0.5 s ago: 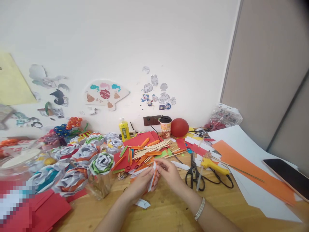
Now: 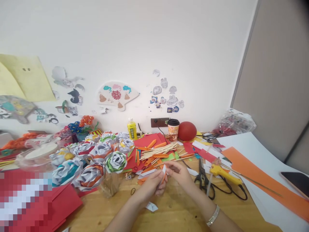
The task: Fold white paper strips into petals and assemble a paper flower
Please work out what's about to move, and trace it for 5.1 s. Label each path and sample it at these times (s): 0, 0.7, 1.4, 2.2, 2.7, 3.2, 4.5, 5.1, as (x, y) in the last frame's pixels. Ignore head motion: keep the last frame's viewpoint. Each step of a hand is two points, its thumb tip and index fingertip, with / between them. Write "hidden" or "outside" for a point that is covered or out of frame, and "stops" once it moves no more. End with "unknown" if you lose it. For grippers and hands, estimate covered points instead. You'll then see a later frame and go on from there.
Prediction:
stack of folded white paper petals: (163, 173) (158, 168) hidden hidden hidden (158, 169) (167, 172) (165, 175)
folded orange paper petal: (165, 177) (170, 164) (192, 144) (186, 151) hidden hidden hidden hidden
folded green paper petal: (130, 152) (130, 152) (130, 152) (130, 152) (147, 161) (166, 170) (167, 176) (165, 179)
left hand: (165, 171)/(165, 181) (159, 167)/(158, 175) (137, 161)/(141, 157) (137, 161)/(138, 162) (139, 153)/(140, 154) (167, 172)/(167, 171) (168, 166)/(168, 172) (168, 167)/(167, 175)
right hand: (166, 169)/(163, 164) (177, 158)/(177, 156) (199, 149)/(199, 148) (193, 152)/(190, 149) (186, 155)/(183, 151) (168, 172)/(166, 173) (169, 166)/(167, 161) (168, 168)/(164, 160)

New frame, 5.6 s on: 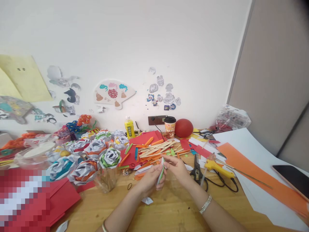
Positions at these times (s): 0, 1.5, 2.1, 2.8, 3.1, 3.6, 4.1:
stack of folded white paper petals: (161, 170) hidden (156, 162) (161, 168) (159, 170) (161, 167) (144, 162)
folded white paper petal: hidden (162, 169) (165, 158) (164, 162) hidden hidden hidden
left hand: (163, 164)/(165, 173) (127, 150)/(128, 152) (161, 161)/(159, 165) (161, 162)/(162, 168) (160, 162)/(161, 169) (163, 164)/(163, 171) (147, 164)/(145, 166)
right hand: (163, 163)/(160, 156) (169, 161)/(164, 159) (166, 158)/(165, 158) (162, 165)/(159, 156) (162, 165)/(158, 154) (161, 164)/(158, 168) (176, 151)/(172, 150)

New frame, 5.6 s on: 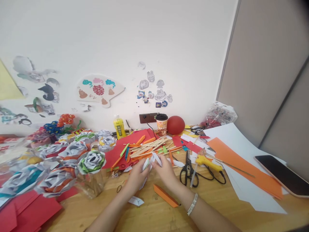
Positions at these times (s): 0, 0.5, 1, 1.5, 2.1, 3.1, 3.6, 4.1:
stack of folded white paper petals: (146, 164) (149, 167) (133, 157) (131, 156) (135, 163) (126, 151) (136, 154) (144, 162)
folded green paper petal: (124, 150) (124, 150) (124, 150) (124, 150) (124, 150) (140, 148) (150, 147) (157, 158)
folded white paper petal: (157, 159) (159, 157) (160, 159) (158, 156) (154, 166) (152, 168) (161, 155) (164, 156)
folded white paper petal: hidden hidden (145, 159) (141, 157) (137, 173) (127, 162) (147, 157) (152, 166)
left hand: (151, 165)/(151, 167) (156, 169)/(155, 176) (146, 157)/(145, 163) (142, 156)/(138, 163) (138, 164)/(134, 170) (128, 152)/(126, 155) (143, 153)/(142, 158) (154, 163)/(150, 170)
right hand: (152, 163)/(153, 160) (154, 160)/(157, 162) (153, 160)/(157, 166) (156, 158)/(154, 160) (154, 167)/(154, 171) (156, 170)/(154, 174) (157, 157)/(156, 160) (160, 157)/(160, 160)

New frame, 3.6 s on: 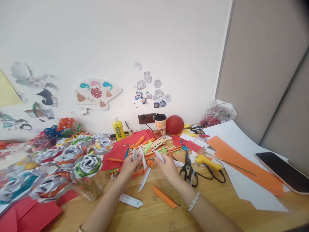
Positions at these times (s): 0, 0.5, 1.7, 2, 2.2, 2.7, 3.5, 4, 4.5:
stack of folded white paper petals: (135, 155) (142, 164) (139, 164) (139, 163) (140, 163) (138, 164) (139, 165) (138, 163) (132, 162)
folded green paper petal: (147, 148) (155, 159) (147, 170) (148, 169) (148, 169) (148, 172) (150, 171) hidden hidden
folded white paper petal: (160, 156) (162, 156) (156, 159) (155, 157) (152, 158) (146, 164) (148, 163) (151, 164) (148, 160)
folded white paper petal: (143, 159) (150, 168) (147, 165) (147, 165) (147, 165) (146, 160) (149, 166) (148, 169) (144, 168)
left hand: (142, 154)/(141, 159) (152, 164)/(148, 171) (150, 160)/(148, 167) (150, 160)/(148, 167) (150, 161)/(147, 168) (148, 162)/(146, 166) (150, 162)/(148, 165) (147, 160)/(146, 168) (142, 159)/(140, 168)
right hand: (156, 158)/(154, 161) (158, 157)/(159, 161) (154, 162)/(152, 161) (154, 160)/(151, 162) (154, 162)/(153, 156) (151, 167)/(147, 169) (152, 164)/(154, 164) (152, 166)/(150, 164) (154, 162)/(154, 156)

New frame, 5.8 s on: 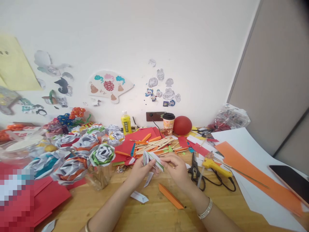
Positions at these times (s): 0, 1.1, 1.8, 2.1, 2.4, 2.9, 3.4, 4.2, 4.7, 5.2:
stack of folded white paper petals: (146, 159) (147, 159) (137, 155) (137, 154) (135, 152) (144, 157) (145, 158) (150, 160) stops
folded white paper petal: (140, 197) (140, 197) (140, 197) (136, 195) (141, 179) (155, 161) (154, 162) (158, 168) hidden hidden
folded white paper petal: (149, 179) (149, 179) (151, 181) (159, 171) (149, 183) (151, 179) (151, 179) (151, 179) (151, 179) hidden
left hand: (157, 159)/(156, 164) (156, 156)/(156, 162) (145, 154)/(141, 162) (143, 155)/(140, 163) (142, 153)/(138, 161) (153, 158)/(149, 166) (153, 155)/(151, 167) (159, 159)/(154, 168) (156, 157)/(159, 155) (157, 157)/(159, 172)
right hand: (162, 161)/(160, 162) (159, 166)/(154, 156) (153, 177)/(151, 177) (141, 198)/(144, 189) (149, 177)/(149, 180) (160, 166)/(155, 163) (158, 165)/(155, 163) (158, 163)/(155, 163) (156, 166)/(152, 162) (152, 182)/(157, 149)

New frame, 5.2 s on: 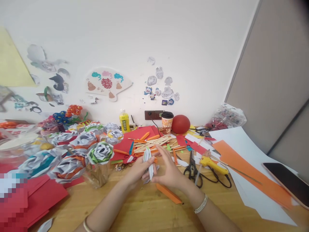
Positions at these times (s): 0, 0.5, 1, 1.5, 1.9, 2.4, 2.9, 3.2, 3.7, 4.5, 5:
stack of folded white paper petals: (149, 161) (151, 166) (150, 166) (154, 172) (155, 176) (155, 170) (149, 165) (153, 169) (155, 171) (151, 163) (149, 168)
left hand: (155, 156)/(157, 170) (159, 162)/(159, 176) (158, 160)/(158, 175) (163, 173)/(157, 184) (163, 174)/(160, 185) (162, 171)/(164, 177) (154, 154)/(157, 166) (159, 160)/(160, 163) (160, 161)/(162, 165) (156, 163)/(153, 164) (149, 175)/(148, 174)
right hand: (151, 180)/(156, 148) (151, 188)/(153, 148) (149, 186)/(152, 149) (158, 162)/(154, 153) (159, 162)/(153, 156) (160, 160)/(157, 151) (166, 151)/(167, 145) (158, 160)/(159, 156) (160, 161)/(159, 157) (157, 162)/(155, 155) (156, 171)/(156, 170)

